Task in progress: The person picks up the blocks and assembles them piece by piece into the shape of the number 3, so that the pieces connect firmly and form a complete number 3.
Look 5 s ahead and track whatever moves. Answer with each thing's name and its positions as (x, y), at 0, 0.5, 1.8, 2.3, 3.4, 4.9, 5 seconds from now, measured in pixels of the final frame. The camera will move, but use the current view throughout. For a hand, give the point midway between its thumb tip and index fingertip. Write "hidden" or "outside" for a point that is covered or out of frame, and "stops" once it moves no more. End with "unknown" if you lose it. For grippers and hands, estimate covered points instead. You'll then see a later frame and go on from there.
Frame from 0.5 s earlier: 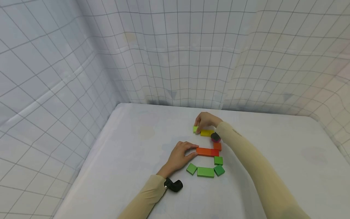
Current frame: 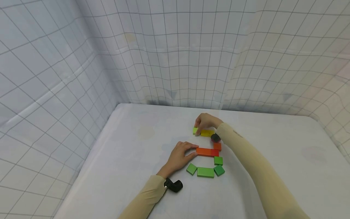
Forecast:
right hand: (190, 131) (190, 132) (191, 133) (198, 133) (199, 134) (192, 132) (192, 131)

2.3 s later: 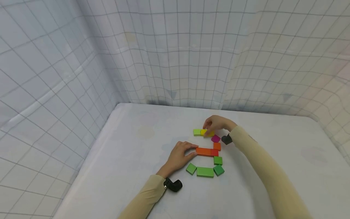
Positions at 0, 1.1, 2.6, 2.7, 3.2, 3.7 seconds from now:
right hand: (198, 132) (199, 134) (192, 132) (192, 131) (207, 125) unknown

